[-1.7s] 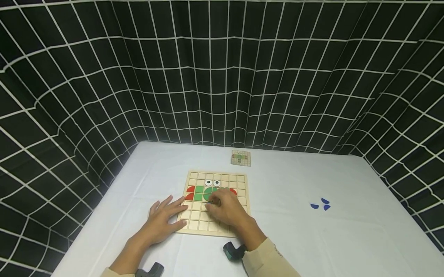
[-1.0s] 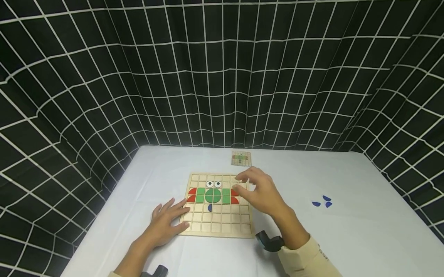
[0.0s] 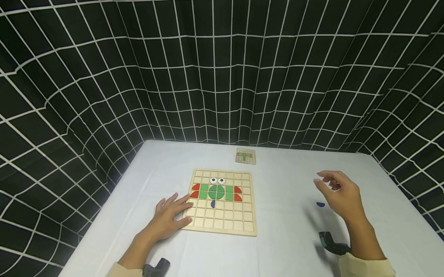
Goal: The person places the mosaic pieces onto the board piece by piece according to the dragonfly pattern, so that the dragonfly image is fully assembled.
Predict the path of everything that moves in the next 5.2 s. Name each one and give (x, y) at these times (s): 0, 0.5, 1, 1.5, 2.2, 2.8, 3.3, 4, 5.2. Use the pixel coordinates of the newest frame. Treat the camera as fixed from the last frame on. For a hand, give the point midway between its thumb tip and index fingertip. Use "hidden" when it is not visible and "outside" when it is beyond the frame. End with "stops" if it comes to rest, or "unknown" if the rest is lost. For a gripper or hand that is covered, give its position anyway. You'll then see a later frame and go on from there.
blue semicircle mosaic piece: (321, 204) (321, 204) (320, 203) (319, 202) (318, 203) (317, 197) (305, 190) (268, 187) (226, 195)
right hand: (322, 178) (328, 192) (324, 201) (319, 201) (320, 206) (319, 198) (308, 191) (270, 189) (227, 196)

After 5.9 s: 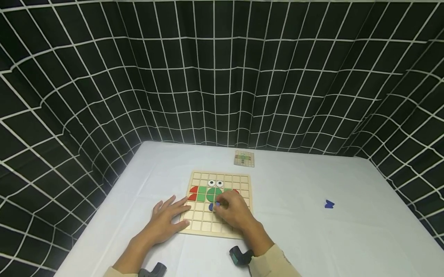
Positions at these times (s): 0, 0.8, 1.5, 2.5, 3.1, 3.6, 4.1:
right hand: (219, 205) (218, 207) (229, 194) (300, 180) (334, 191) (335, 205) (336, 209)

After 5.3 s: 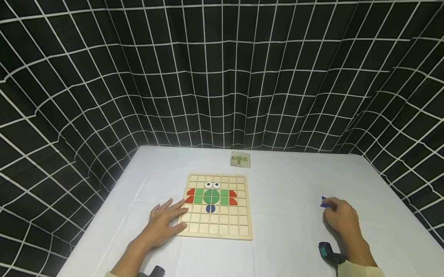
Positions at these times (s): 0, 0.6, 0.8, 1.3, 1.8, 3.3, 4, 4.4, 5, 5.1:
blue semicircle mosaic piece: (324, 205) (324, 204) (324, 204) (316, 197) (296, 189) (213, 201) (206, 210) (207, 214) stops
right hand: (332, 208) (329, 206) (329, 207) (320, 199) (300, 191) (216, 204) (209, 212) (209, 216) stops

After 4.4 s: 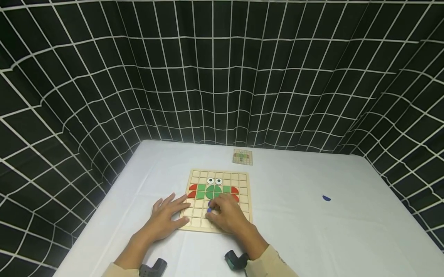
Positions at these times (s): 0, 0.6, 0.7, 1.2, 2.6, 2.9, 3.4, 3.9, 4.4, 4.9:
right hand: (212, 212) (211, 213) (211, 213) (214, 212) (228, 196) (251, 180) (285, 170) (321, 174) (339, 185) (333, 195)

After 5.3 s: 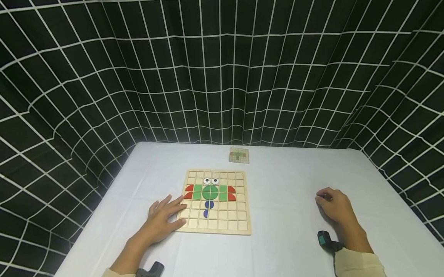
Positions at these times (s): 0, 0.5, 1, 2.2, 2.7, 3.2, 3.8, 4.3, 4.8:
blue semicircle mosaic piece: (323, 195) (322, 197) hidden (289, 185) (254, 190) (225, 200) (212, 209) (210, 213) hidden
right hand: (323, 197) (324, 197) (325, 199) (291, 185) (255, 191) (226, 200) (215, 210) (212, 215) unknown

